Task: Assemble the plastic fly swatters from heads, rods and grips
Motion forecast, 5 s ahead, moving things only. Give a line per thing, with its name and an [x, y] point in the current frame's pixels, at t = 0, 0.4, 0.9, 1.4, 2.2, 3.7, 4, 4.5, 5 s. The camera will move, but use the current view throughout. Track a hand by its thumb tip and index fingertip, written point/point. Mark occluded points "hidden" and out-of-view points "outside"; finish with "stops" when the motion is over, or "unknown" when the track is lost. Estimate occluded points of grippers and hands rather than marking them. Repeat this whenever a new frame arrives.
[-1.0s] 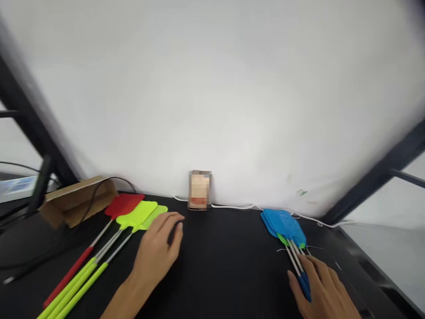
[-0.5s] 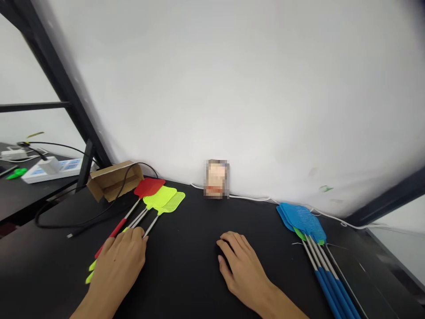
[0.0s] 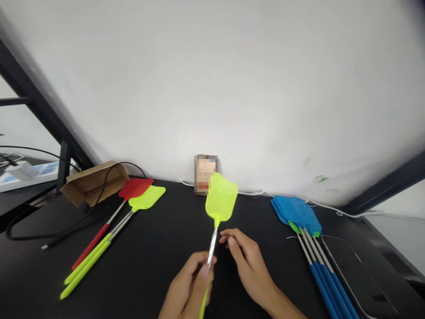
lime green swatter head: [221, 198] [208, 180] [174, 212] [171, 213] [171, 198] [241, 206] [243, 207] [230, 201] [247, 211]
telescopic metal rod: [212, 248] [221, 220] [209, 232] [208, 231] [203, 227] [226, 258] [230, 243] [217, 248] [213, 247]
lime green handle grip: [204, 301] [233, 250] [226, 248] [227, 244] [220, 251] hidden hidden hidden hidden
left hand: [218, 255]/[221, 256] [230, 228]/[229, 231] [218, 235]/[223, 240] [212, 231]/[216, 238] [208, 224]/[211, 237] [234, 232]/[237, 244] [236, 233]/[238, 250] [228, 225]/[232, 241] [236, 238]/[238, 259]
right hand: [230, 239]/[220, 237] [231, 245]/[225, 229] [228, 249]/[225, 264] [227, 250]/[228, 265] [220, 253]/[213, 268] [244, 224]/[238, 227] [247, 227]/[241, 238] [236, 221]/[243, 218] [239, 231]/[235, 246]

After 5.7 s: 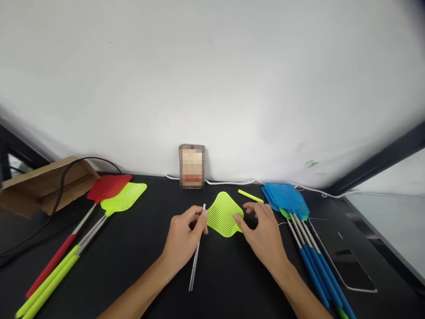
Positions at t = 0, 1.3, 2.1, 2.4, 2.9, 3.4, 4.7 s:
lime green swatter head: [225, 214] [212, 217] stops
telescopic metal rod: [197, 248] [201, 241] [191, 213] [186, 204] [191, 204] [195, 207] [197, 221]
lime green handle grip: [251, 196] [232, 213] [234, 228] [234, 226] [236, 226] [238, 229] [234, 240]
left hand: [209, 212]/[210, 218] [202, 222]/[198, 234] [190, 202]/[192, 207] [185, 198]/[186, 203] [190, 200]/[190, 203] [196, 203]/[196, 205] [206, 212]/[197, 239]
right hand: [239, 212]/[244, 209] [232, 218]/[237, 216] [237, 232]/[231, 223] [234, 230]/[230, 223] [238, 229]/[233, 219] [238, 231]/[235, 222] [232, 240]/[229, 238]

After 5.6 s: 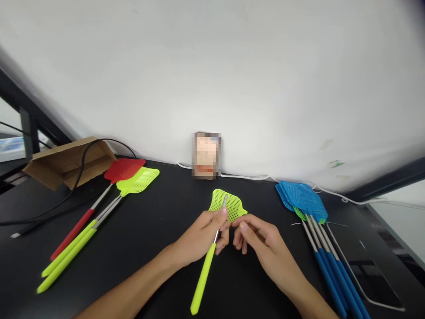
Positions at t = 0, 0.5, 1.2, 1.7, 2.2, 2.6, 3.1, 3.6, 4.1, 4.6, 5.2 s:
telescopic metal rod: [220, 220] [239, 228] [261, 225] [258, 228] [240, 233] [239, 233] [259, 225] [274, 225] [241, 232] [215, 207] [217, 199]
lime green handle grip: [203, 278] [190, 278] [185, 272] [184, 277] [185, 279] [186, 279] [187, 275] [190, 273] [194, 271] [219, 257] [235, 239]
left hand: [228, 208]/[222, 235] [239, 222]/[237, 248] [247, 230]/[234, 251] [244, 236]/[234, 257] [242, 232]/[235, 253] [241, 228]/[236, 253] [246, 234]/[233, 254] [247, 241]/[234, 258] [242, 234]/[234, 251] [218, 202]/[221, 215] [230, 213]/[232, 219]
right hand: [239, 224]/[231, 231] [246, 217]/[242, 229] [300, 195]/[298, 201] [298, 198]/[292, 205] [255, 219]/[245, 229] [246, 225]/[236, 237] [296, 195]/[291, 199] [329, 194]/[327, 200] [254, 219]/[245, 225] [241, 220]/[230, 226] [233, 231]/[224, 234]

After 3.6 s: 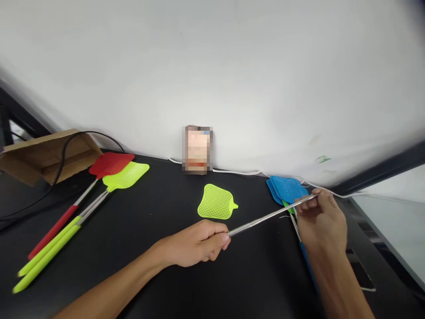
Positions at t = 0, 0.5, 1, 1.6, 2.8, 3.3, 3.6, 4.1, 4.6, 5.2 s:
lime green swatter head: [216, 202] [216, 202] [216, 202] [216, 202] [220, 201] [250, 193] [262, 182] [260, 184] [259, 185] [249, 189]
telescopic metal rod: [262, 219] [228, 226] [203, 203] [204, 195] [210, 202] [212, 213] [219, 224] [218, 222] [216, 222] [211, 222]
lime green handle grip: [177, 267] [181, 265] [207, 251] [223, 233] [187, 242] [186, 250] [184, 255] [183, 253] [182, 253] [181, 262]
left hand: [235, 235]/[222, 251] [230, 228]/[223, 244] [208, 197]/[210, 210] [219, 207]/[222, 213] [214, 201]/[223, 203] [218, 206]/[224, 216] [227, 221]/[231, 226] [225, 220]/[231, 226] [224, 218]/[232, 224] [224, 215]/[231, 223]
right hand: [314, 188]/[313, 194] [242, 213]/[234, 219] [230, 214]/[219, 220] [222, 225]/[213, 228] [216, 211]/[229, 185] [256, 198]/[254, 201] [257, 199]/[255, 205] [252, 202]/[250, 210] [252, 206]/[247, 214] [252, 207]/[237, 217]

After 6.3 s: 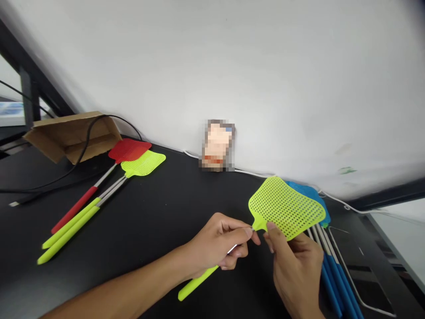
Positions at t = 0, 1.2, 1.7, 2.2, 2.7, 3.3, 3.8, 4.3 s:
lime green swatter head: [286, 208] [303, 171] [297, 191] stops
telescopic metal rod: [237, 245] [322, 218] [313, 223] stops
lime green handle grip: [198, 283] hidden hidden [330, 270] stops
lime green swatter head: [143, 163] [143, 163] [143, 163] [143, 163] [143, 163] [143, 163] [144, 160] [157, 148]
telescopic metal rod: [112, 192] [112, 192] [112, 192] [112, 192] [112, 192] [112, 192] [116, 191] [192, 186]
lime green handle grip: [68, 235] [68, 235] [68, 235] [68, 235] [68, 235] hidden hidden [219, 213]
left hand: [257, 229]/[258, 248] [235, 203]/[239, 209] [237, 205]/[240, 210] [238, 206]/[241, 212] [221, 197]/[227, 193] [112, 200]/[105, 201] [111, 210]/[96, 224] [201, 183]/[202, 191]
right hand: [267, 225]/[267, 242] [317, 226]/[322, 231] [313, 230]/[319, 239] [234, 247]/[233, 247] [214, 224]/[213, 223] [214, 223]/[212, 220] [217, 223]/[215, 224] [236, 214]/[224, 212]

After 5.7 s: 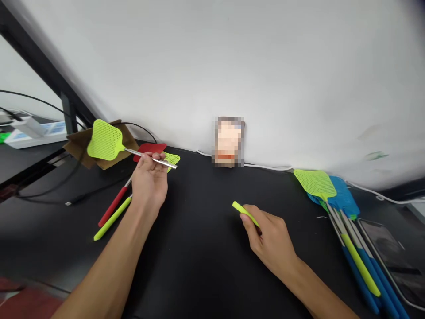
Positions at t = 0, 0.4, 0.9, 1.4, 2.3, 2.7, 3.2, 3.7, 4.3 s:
lime green swatter head: [106, 140] [158, 122] [254, 148] [272, 176] [293, 193] [328, 175] [258, 202] [254, 203] [254, 203]
telescopic metal rod: [151, 159] [198, 171] [235, 185] [247, 244] [244, 263] [246, 260] [222, 216] [224, 217] [215, 215]
lime green handle grip: [246, 214] [252, 198] [259, 197] [259, 197] [259, 197] [259, 197] [264, 200] [267, 203] [273, 198]
left hand: [159, 151]/[159, 158] [203, 167]/[198, 158] [234, 190]/[240, 183] [258, 210]/[258, 226] [260, 215]/[258, 234] [258, 217]/[258, 233] [234, 189]/[229, 183] [234, 196]/[221, 204] [224, 193]/[212, 202]
right hand: [244, 215]/[240, 215] [253, 201]/[252, 201] [271, 200]/[258, 194] [277, 191]/[270, 205] [280, 197]/[267, 212] [326, 179]/[314, 180] [266, 195]/[265, 190] [269, 205]/[260, 196] [273, 200]/[277, 204]

